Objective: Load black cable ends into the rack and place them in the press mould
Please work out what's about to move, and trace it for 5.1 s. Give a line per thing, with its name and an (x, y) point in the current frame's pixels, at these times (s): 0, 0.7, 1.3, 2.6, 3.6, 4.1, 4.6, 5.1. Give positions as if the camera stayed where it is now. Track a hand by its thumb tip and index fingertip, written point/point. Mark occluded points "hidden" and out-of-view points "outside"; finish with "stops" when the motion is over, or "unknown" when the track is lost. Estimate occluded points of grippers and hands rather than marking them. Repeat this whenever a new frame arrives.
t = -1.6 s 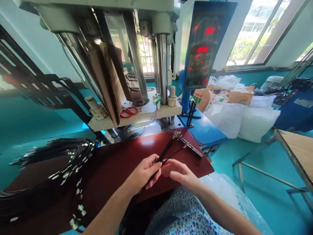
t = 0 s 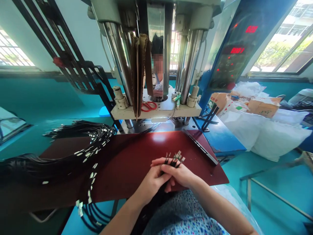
black cable bunch: (159, 183) (161, 179) (155, 178) (159, 183) (158, 185) (156, 188) (155, 191) (155, 191)
slotted metal rack bar: (202, 148) (202, 148) (193, 148) (174, 151) (170, 153) stops
left hand: (173, 172)/(173, 182) (178, 165)/(177, 168) (172, 163)/(169, 165) (174, 165)/(174, 164) (174, 163)/(175, 168) (170, 160)/(171, 162) (170, 160)/(172, 163) (168, 156)/(169, 160)
right hand: (164, 165)/(156, 159) (177, 147)/(171, 144) (197, 160)/(196, 158) (180, 159)/(175, 154) (176, 161)/(172, 155) stops

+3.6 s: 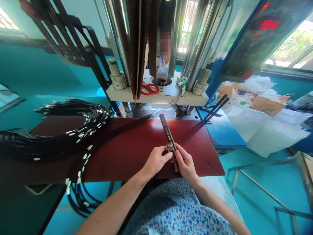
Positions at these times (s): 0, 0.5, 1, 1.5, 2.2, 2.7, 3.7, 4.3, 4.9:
black cable bunch: (154, 171) (150, 174) (149, 176) (148, 177) (146, 177) (144, 176) (141, 175) (140, 174) (139, 173)
slotted metal rack bar: (170, 142) (171, 142) (169, 143) (168, 143) (166, 143) (166, 145) (166, 145) (163, 147) (164, 146)
left hand: (173, 152)/(173, 157) (169, 149)/(170, 151) (169, 149)/(171, 152) (168, 145)/(168, 148) (167, 146)/(165, 151) (160, 140)/(157, 144) (156, 136)/(153, 140) (159, 139)/(155, 144) (152, 137)/(152, 142)
right hand: (175, 151)/(171, 144) (177, 150)/(173, 144) (175, 151)/(171, 145) (176, 151)/(171, 145) (173, 152)/(169, 145) (174, 152)/(170, 146) (174, 152)/(169, 146) (170, 155)/(166, 147) (172, 153)/(168, 147)

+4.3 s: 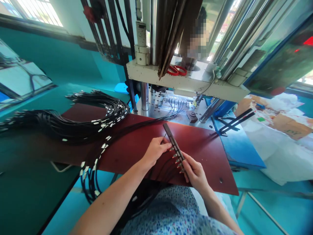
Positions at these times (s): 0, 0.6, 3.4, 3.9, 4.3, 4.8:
black cable bunch: (157, 175) (157, 174) (161, 155) stops
black cable bunch: (112, 135) (112, 135) (154, 133) (175, 146) (178, 164) (178, 183)
slotted metal rack bar: (174, 97) (174, 97) (175, 97) (183, 112) (194, 125) (214, 131)
left hand: (174, 142)/(169, 147) (167, 139)/(166, 145) (169, 130)/(172, 125) (190, 136)/(190, 140) (199, 156)/(195, 160) (202, 186)/(197, 191)
right hand: (183, 161)/(179, 152) (186, 160)/(181, 153) (194, 93)/(192, 97) (204, 114)/(203, 116) (213, 123)/(212, 126) (233, 136)/(231, 140)

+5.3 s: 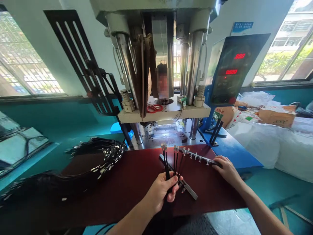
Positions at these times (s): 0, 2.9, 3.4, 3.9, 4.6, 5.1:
black cable bunch: (149, 183) (159, 162) (161, 160) (165, 161) stops
slotted metal rack bar: (200, 157) (187, 149) stops
left hand: (180, 176)/(182, 180) (165, 154)/(166, 156) (167, 152)/(168, 153) (167, 153)/(168, 150) (157, 137)/(162, 132) (158, 137)/(164, 131)

